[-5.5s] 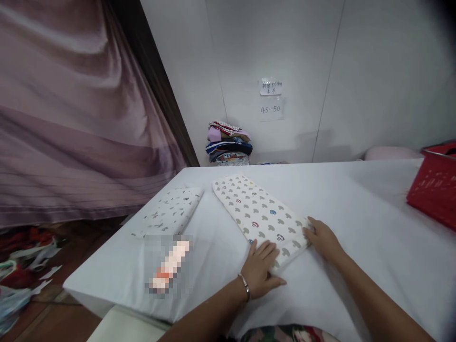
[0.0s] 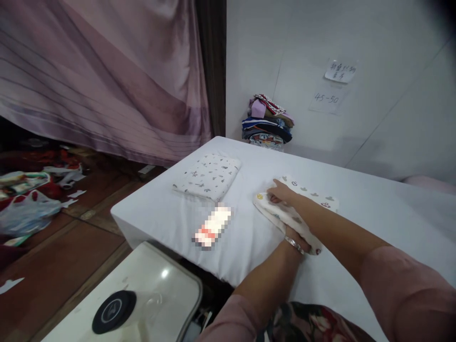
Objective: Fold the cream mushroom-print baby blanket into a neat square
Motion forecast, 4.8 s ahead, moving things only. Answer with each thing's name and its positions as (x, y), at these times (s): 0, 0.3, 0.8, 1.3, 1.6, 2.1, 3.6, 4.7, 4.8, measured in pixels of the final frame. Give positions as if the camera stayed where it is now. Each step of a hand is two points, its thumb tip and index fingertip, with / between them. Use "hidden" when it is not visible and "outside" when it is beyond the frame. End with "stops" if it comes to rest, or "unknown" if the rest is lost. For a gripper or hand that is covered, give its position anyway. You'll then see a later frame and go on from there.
cream mushroom-print baby blanket: (294, 209) (297, 210) (300, 215) (298, 213) (297, 217) (300, 217) (315, 213) (343, 227) (342, 227)
left hand: (297, 210)/(314, 213) (286, 215)/(303, 214) (275, 208)/(271, 199) (277, 206)/(267, 194) (277, 206)/(268, 194) (277, 205)/(271, 194) (300, 239)/(303, 221) (323, 253)/(319, 244) (313, 240)/(312, 235)
right hand: (267, 191)/(274, 181) (273, 200)/(271, 185) (288, 202)/(283, 193) (299, 204)/(298, 195) (285, 189)/(284, 179) (279, 187)/(278, 178) (348, 242)/(358, 224) unknown

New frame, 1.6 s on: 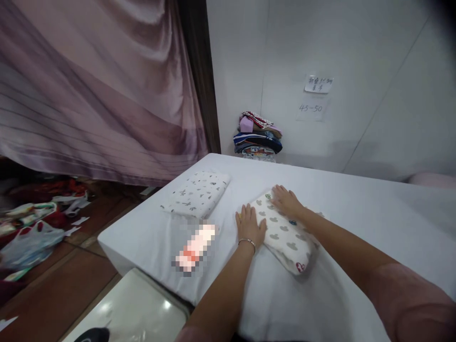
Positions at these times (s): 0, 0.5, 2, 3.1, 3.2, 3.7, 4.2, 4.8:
cream mushroom-print baby blanket: (286, 231) (290, 231) (303, 225) (332, 239) (331, 240) (335, 237) stops
left hand: (264, 220)/(255, 208) (264, 219)/(258, 208) (288, 256)/(289, 235) (313, 271)/(310, 260) (301, 256)/(301, 250) (289, 228)/(299, 226) (285, 233)/(294, 231) (291, 230)/(295, 230)
right hand: (272, 201)/(272, 190) (267, 199)/(267, 190) (340, 256)/(351, 234) unknown

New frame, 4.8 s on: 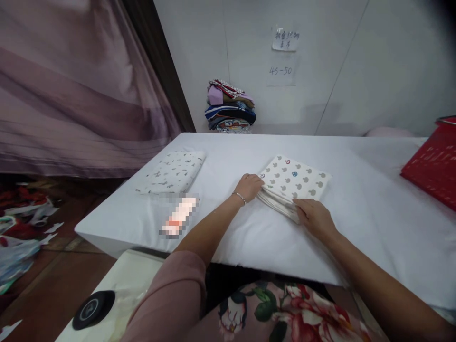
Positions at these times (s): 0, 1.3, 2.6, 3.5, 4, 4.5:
cream mushroom-print baby blanket: (293, 186) (295, 182) (298, 188) (299, 187) (298, 186) (302, 184)
left hand: (261, 188)/(265, 188) (285, 201)/(284, 198) (275, 197)/(277, 198) (289, 199)/(278, 191) (294, 204)/(279, 189) (292, 200)/(279, 189)
right hand: (298, 209)/(290, 203) (311, 203)/(307, 196) (299, 185)/(299, 178) (296, 177)/(294, 169) (273, 169)/(273, 163) (270, 169)/(269, 164)

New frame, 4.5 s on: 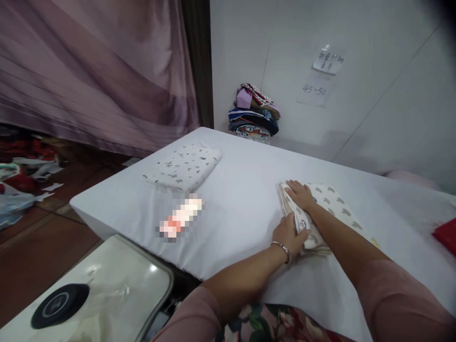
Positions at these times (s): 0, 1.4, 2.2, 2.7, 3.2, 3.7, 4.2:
left hand: (309, 233)/(294, 214) (299, 232)/(298, 234) (284, 195)/(287, 194) (283, 190)/(284, 190) (290, 192)/(287, 193) (279, 189)/(279, 189) (280, 190)/(277, 189)
right hand: (286, 189)/(286, 183) (302, 210)/(297, 205) (307, 199)/(302, 203) (305, 204)/(301, 202) stops

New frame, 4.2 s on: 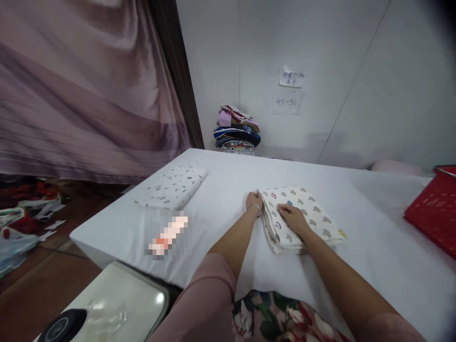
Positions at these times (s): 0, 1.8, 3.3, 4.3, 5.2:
right hand: (280, 210)/(277, 207) (287, 192)/(288, 187) (290, 218)/(287, 209) (280, 217)/(278, 210) (283, 224)/(276, 212)

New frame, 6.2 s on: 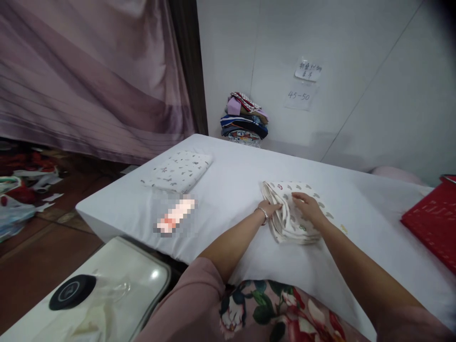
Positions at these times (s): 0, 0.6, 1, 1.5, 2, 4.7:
right hand: (293, 198)/(290, 194) (292, 196)/(293, 192) (298, 190)/(301, 185) (291, 188)/(294, 181) (277, 189)/(278, 183) (276, 200)/(271, 198)

